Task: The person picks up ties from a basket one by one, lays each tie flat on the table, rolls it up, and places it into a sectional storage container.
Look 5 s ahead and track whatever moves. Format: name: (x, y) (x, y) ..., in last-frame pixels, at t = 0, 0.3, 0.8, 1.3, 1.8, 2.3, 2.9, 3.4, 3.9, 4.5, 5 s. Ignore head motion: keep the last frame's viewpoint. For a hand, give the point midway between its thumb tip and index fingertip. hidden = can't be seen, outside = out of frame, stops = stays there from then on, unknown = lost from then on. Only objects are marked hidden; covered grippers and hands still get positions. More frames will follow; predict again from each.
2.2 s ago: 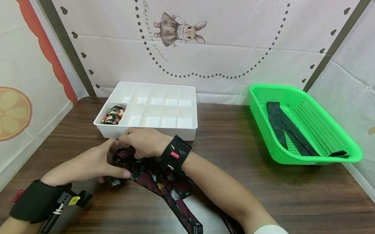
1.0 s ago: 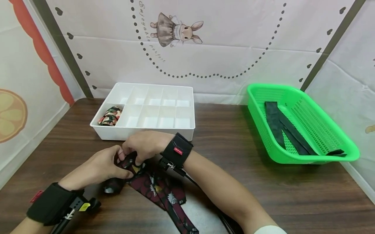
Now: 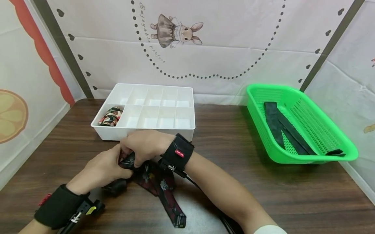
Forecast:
maroon floral tie: (144, 175) (143, 175) (138, 176) (134, 175) (130, 171) (126, 172) (130, 172) (130, 167) stops
left hand: (123, 163) (125, 163) (127, 166) (126, 161) (126, 162) (126, 158) (128, 162) stops
right hand: (126, 159) (129, 161) (131, 162) (132, 158) (130, 158) (131, 156) (139, 160) (137, 155) (138, 160) (139, 158) (138, 162)

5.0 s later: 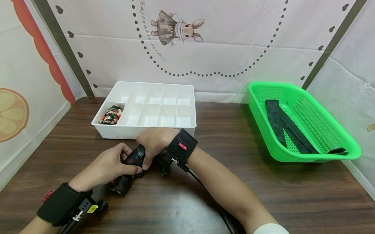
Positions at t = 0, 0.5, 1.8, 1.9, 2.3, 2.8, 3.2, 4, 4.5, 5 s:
maroon floral tie: (132, 164) (132, 162) (133, 168) (133, 168) (133, 175) (129, 178) (130, 178) (128, 165) (129, 107) (131, 101)
left hand: (130, 163) (131, 161) (132, 158) (132, 158) (132, 164) (131, 165) (130, 165) (123, 152) (118, 103) (120, 95)
right hand: (139, 160) (134, 159) (138, 159) (138, 159) (139, 161) (136, 163) (136, 161) (130, 143) (122, 95) (130, 93)

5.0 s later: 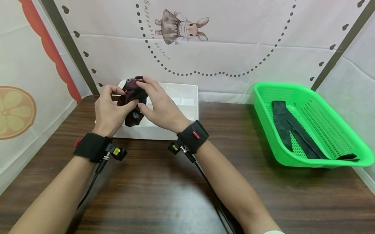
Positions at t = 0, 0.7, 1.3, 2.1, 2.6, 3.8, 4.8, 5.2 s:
maroon floral tie: (134, 101) (131, 111) (134, 112) (136, 116) hidden (155, 115) (151, 115) (151, 115)
dark gray tie: (294, 129) (294, 129) (294, 129) (294, 129) (294, 129) (294, 129) (297, 131) (304, 126)
white sectional storage container: (151, 110) (146, 116) (147, 117) (147, 117) (148, 117) (166, 113) stops
left hand: (123, 95) (123, 105) (125, 108) (129, 114) (130, 119) (147, 106) (153, 105) (161, 109)
right hand: (132, 93) (139, 110) (143, 109) (149, 107) (152, 106) (270, 96) (284, 128) (292, 113)

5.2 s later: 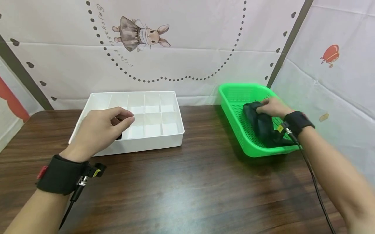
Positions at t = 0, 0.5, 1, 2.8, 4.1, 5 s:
dark gray tie: (261, 122) (246, 82) (188, 134) (151, 129) (133, 133) (145, 115)
left hand: (127, 119) (149, 120) (159, 137) unknown
right hand: (252, 110) (243, 74) (194, 127) (232, 91) (136, 152) (150, 109)

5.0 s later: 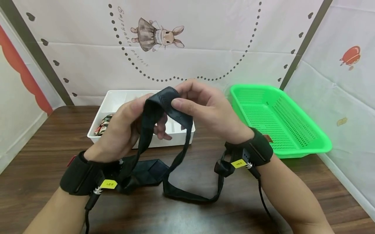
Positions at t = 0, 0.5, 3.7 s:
dark gray tie: (167, 107) (173, 128) (167, 175)
left hand: (154, 108) (167, 123) (54, 137)
right hand: (167, 105) (168, 111) (246, 177)

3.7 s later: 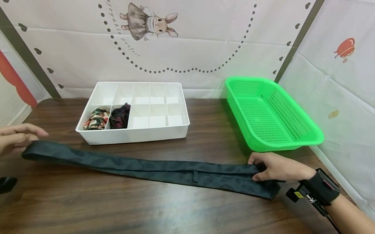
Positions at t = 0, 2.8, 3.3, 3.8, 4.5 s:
dark gray tie: (161, 171) (140, 173) (158, 178) (163, 169) (186, 159)
right hand: (241, 171) (161, 171) (107, 181) (126, 169) (77, 161)

